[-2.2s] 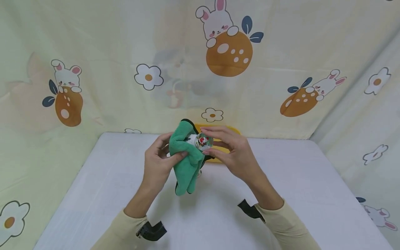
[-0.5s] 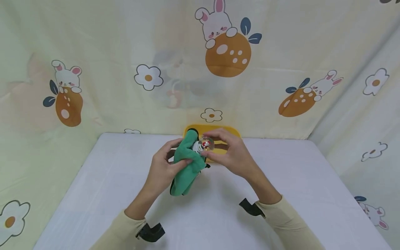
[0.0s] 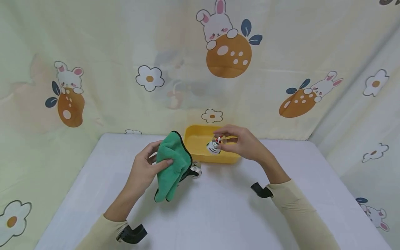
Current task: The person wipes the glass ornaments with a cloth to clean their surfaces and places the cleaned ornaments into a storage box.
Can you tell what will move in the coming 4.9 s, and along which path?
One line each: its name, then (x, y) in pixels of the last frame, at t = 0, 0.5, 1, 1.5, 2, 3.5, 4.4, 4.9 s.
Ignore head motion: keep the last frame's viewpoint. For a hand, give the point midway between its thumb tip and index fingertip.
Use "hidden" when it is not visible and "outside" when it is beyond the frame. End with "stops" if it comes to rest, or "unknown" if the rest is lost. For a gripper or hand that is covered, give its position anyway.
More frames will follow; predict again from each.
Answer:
green cloth: (172, 164) (158, 165) (149, 167) (149, 169) (154, 166) (186, 154) (196, 155) (189, 155)
snow globe with red figure: (216, 144) (221, 141) (225, 143) (225, 145) hidden (225, 142) stops
snow globe with white figure: (196, 169) (196, 169) (196, 169) (196, 169) (196, 169) (212, 162) (207, 147) (204, 149)
left hand: (178, 151) (162, 152) (153, 153) (152, 155) (157, 153) (189, 142) (202, 147) (194, 143)
right hand: (222, 142) (227, 139) (229, 140) (229, 141) (217, 151) (214, 161) (207, 142) (204, 147)

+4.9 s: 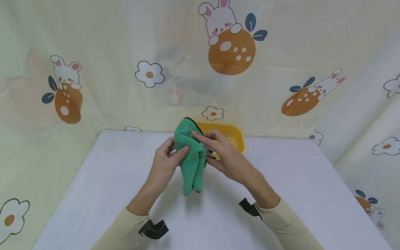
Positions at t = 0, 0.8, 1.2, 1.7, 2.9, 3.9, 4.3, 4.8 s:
right hand: (205, 147) (211, 148) (212, 148) (212, 143) (214, 150) (216, 147) (214, 150) (213, 150)

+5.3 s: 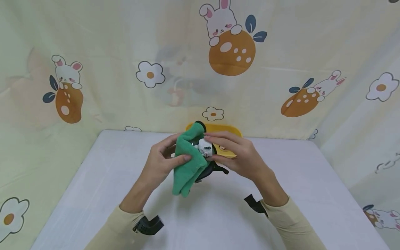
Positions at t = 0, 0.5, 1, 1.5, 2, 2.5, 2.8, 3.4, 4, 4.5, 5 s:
snow globe with white figure: (202, 148) (204, 145) (203, 145) (203, 146) (201, 147) (199, 144) (199, 147) (200, 149) (198, 148) (197, 145) (195, 143)

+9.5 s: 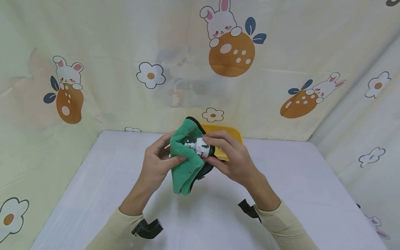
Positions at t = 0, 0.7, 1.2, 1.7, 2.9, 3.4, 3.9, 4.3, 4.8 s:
left hand: (192, 143) (193, 145) (195, 148) (198, 151) (193, 146) (191, 144) (194, 146) (195, 149) (194, 146)

